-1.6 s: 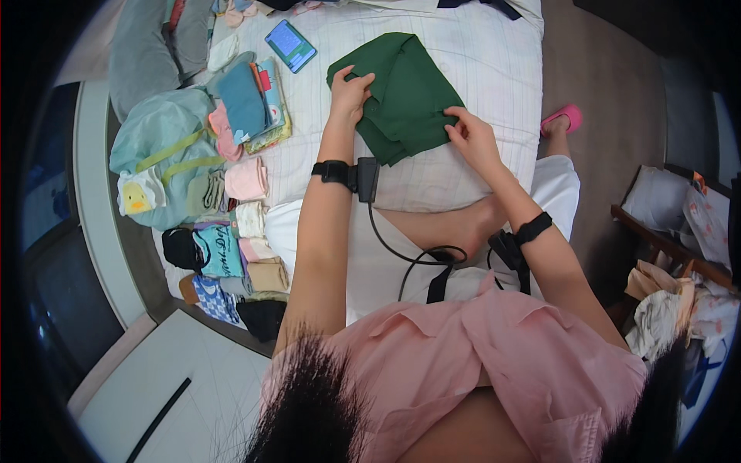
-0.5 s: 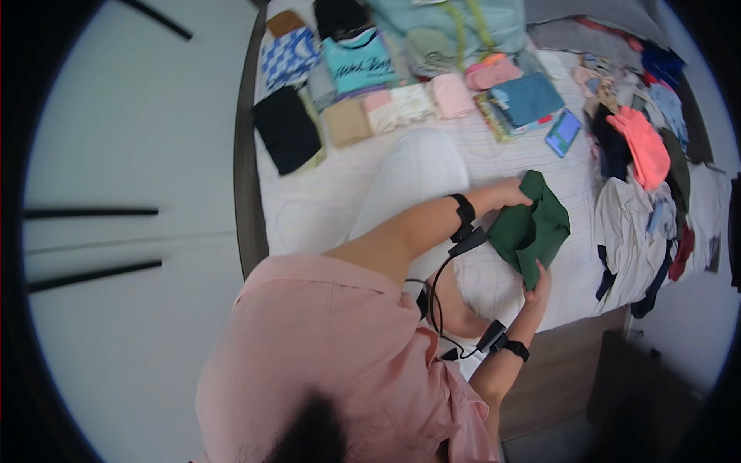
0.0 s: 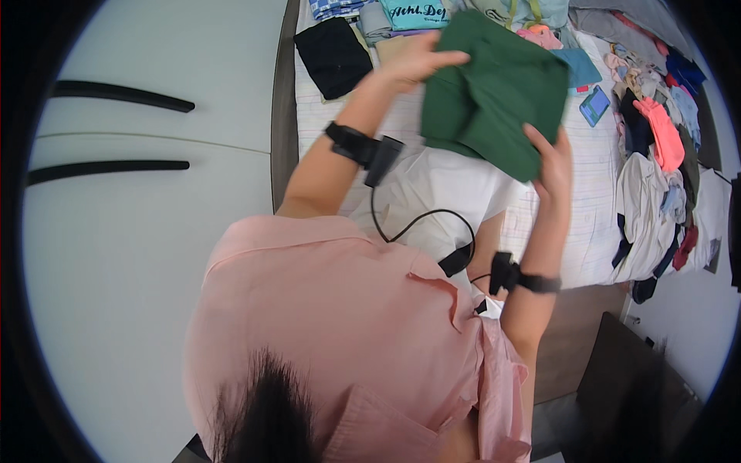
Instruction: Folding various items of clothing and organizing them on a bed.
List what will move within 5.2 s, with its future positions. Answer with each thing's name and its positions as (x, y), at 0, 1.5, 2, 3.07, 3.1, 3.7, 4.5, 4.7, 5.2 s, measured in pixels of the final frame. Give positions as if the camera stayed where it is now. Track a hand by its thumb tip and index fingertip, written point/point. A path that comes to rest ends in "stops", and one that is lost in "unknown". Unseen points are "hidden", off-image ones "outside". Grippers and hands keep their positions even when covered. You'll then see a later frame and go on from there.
dark green garment: (496, 95) (413, 174) stops
light blue boxer briefs: (673, 199) (673, 199) (673, 199) (564, 258) (564, 256) (591, 192) (606, 196) (631, 208) (571, 218)
white polo shirt: (645, 218) (645, 218) (647, 220) (634, 233) stops
left hand: (466, 60)/(465, 49) (445, 141)/(448, 126) (443, 134)/(443, 121) (599, 210)/(602, 211) (601, 205)/(604, 208) (641, 133)/(640, 141) (649, 106)/(649, 113) (651, 117)/(652, 124) (542, 159)/(542, 158)
right hand: (528, 128)/(534, 111) (643, 237)/(646, 236) (629, 188)/(628, 189) (617, 265)/(621, 264) (613, 266)/(615, 266) (620, 252)/(623, 249) (665, 293)/(668, 285) (660, 321)/(662, 312) (556, 304)/(558, 299)

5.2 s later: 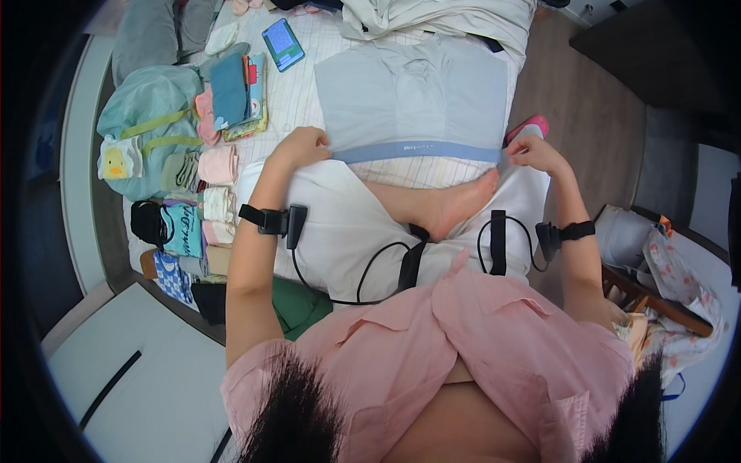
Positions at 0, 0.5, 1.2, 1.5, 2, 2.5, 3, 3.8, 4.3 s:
light blue boxer briefs: (413, 102) (415, 110) (417, 119) (413, 120) (405, 120) (415, 120) (414, 109) (408, 95) (405, 99)
left hand: (323, 152)/(324, 145) (392, 68)/(387, 43) (372, 115)/(377, 110) (330, 111)/(328, 108) (295, 91)/(293, 86) (390, 127)/(391, 113) (368, 136)/(371, 129) (329, 79)/(320, 63) (427, 107)/(423, 79)
right hand: (513, 157)/(510, 151) (442, 49)/(436, 40) (467, 124)/(464, 120) (466, 124)/(459, 115) (460, 124)/(458, 118) (458, 123)/(457, 114) (476, 138)/(471, 129) (489, 89)/(501, 65) (439, 96)/(440, 71)

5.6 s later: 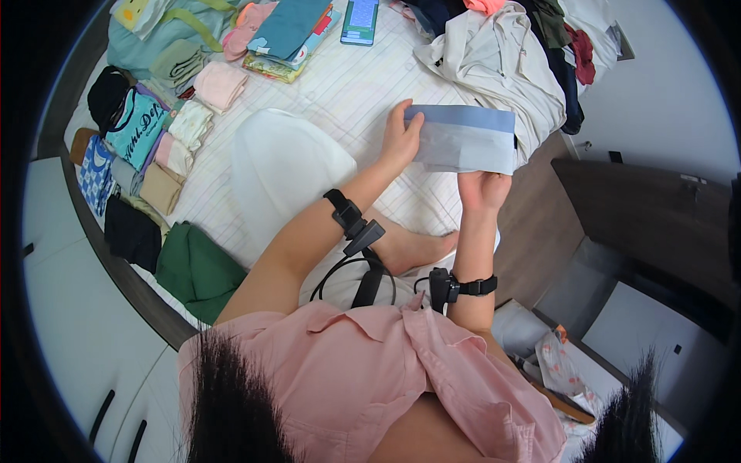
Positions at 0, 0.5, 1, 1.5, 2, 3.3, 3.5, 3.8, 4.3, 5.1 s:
light blue boxer briefs: (461, 139) (470, 141) (459, 142) (467, 166) (446, 125) (120, 174) (118, 167) (124, 169) stops
white polo shirt: (498, 67) (498, 67) (498, 67) (498, 67) (498, 67) (498, 67) (498, 67) (498, 67) (525, 90) (452, 139)
left hand: (419, 117)/(410, 107) (444, 131)/(442, 128) (440, 124)/(456, 129) (465, 150)/(472, 149) (461, 136)/(462, 113) (121, 165)/(111, 160) (119, 161)/(106, 155) (192, 98)/(181, 82) (421, 138)/(423, 123) (409, 162)/(407, 154)
right hand: (504, 149)/(495, 126) (495, 145)/(490, 122) (489, 147)/(476, 128) (501, 162)/(477, 155) (450, 133)/(454, 110) (375, 72)/(377, 48) (368, 63)/(361, 40) (376, 47)/(386, 20) (447, 105)/(456, 101) (426, 172)/(432, 162)

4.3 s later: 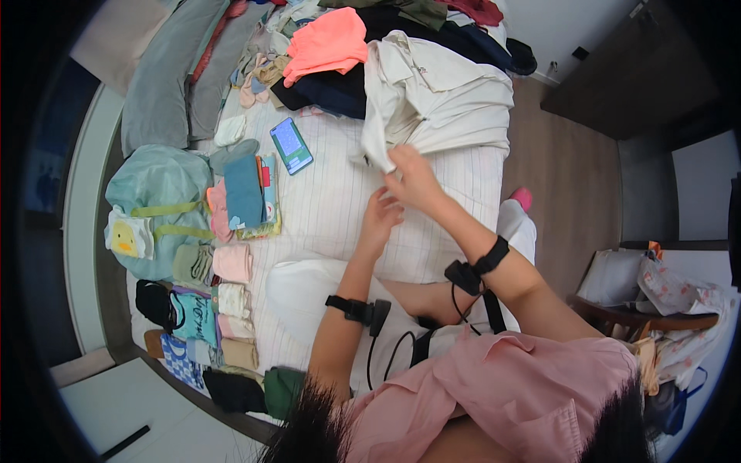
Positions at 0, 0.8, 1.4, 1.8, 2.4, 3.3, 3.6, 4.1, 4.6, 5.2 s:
white polo shirt: (438, 98) (428, 181) (432, 185) (430, 181) (435, 217) (345, 285) (371, 273) (362, 273) (406, 240) (418, 219)
left hand: (397, 207)/(392, 192) (408, 226)/(401, 222) (376, 214)/(372, 216) (388, 211)/(375, 199) (395, 258)/(391, 244) (234, 361)/(244, 340) (274, 359)/(285, 346) (218, 330)/(216, 329) (311, 230)/(326, 223) (361, 199)/(353, 198)
right hand: (388, 173)/(392, 164) (428, 224)/(426, 212) (430, 233)/(436, 230) (446, 200)/(452, 186) (369, 297)/(367, 293) (422, 180)/(417, 177) (488, 199)/(466, 211) (527, 148)/(511, 145) (530, 189)/(513, 189) (476, 186)/(469, 183)

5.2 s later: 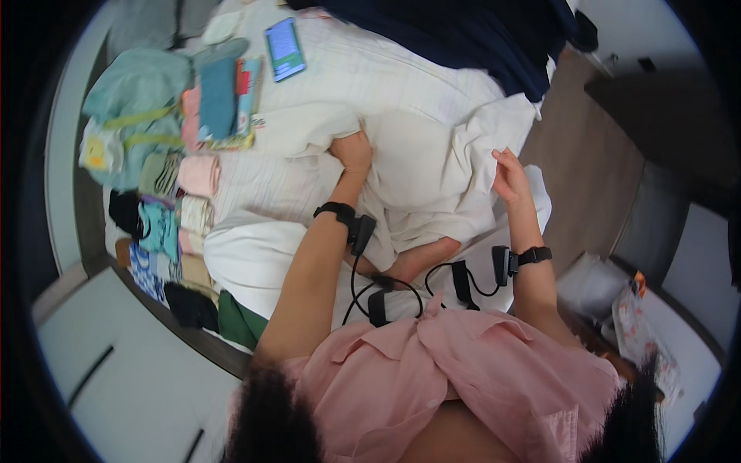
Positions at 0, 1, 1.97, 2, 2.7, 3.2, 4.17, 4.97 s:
white polo shirt: (417, 162) (370, 178) (407, 168) (406, 160) (423, 123) (423, 121) (275, 181) (400, 175)
left hand: (358, 121)/(350, 118) (55, 192)/(64, 150) (170, 51)/(188, 41) (185, 45)/(201, 37) (307, 115)/(290, 113) (285, 148)/(284, 150) (110, 364)/(99, 322) (426, 317)/(435, 293)

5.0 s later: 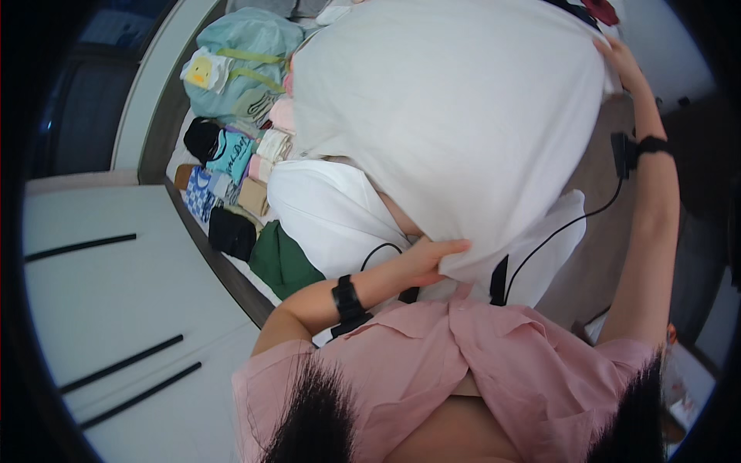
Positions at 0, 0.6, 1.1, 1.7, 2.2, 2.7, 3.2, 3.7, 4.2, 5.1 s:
white polo shirt: (452, 122) (452, 137) (439, 138) (457, 128) (453, 122) (453, 139) (459, 144) (450, 146) (446, 131) (457, 125)
left hand: (460, 245)/(472, 234) (519, 248)/(519, 252) (425, 180)/(433, 177) (363, 167)/(374, 140) (367, 158)/(375, 154) (352, 151)/(340, 149) (333, 129)/(337, 125) (291, 145)/(302, 133) (317, 112)/(327, 108) (350, 105)/(345, 98)
right hand: (581, 34)/(582, 32) (541, 220)/(531, 194) (489, 278)/(493, 272) (494, 255)/(503, 250) (580, 259)/(579, 252) (556, 266)/(556, 258) (578, 272)/(581, 268) (552, 285)/(554, 279) (574, 254)/(576, 252) (534, 209)/(530, 209)

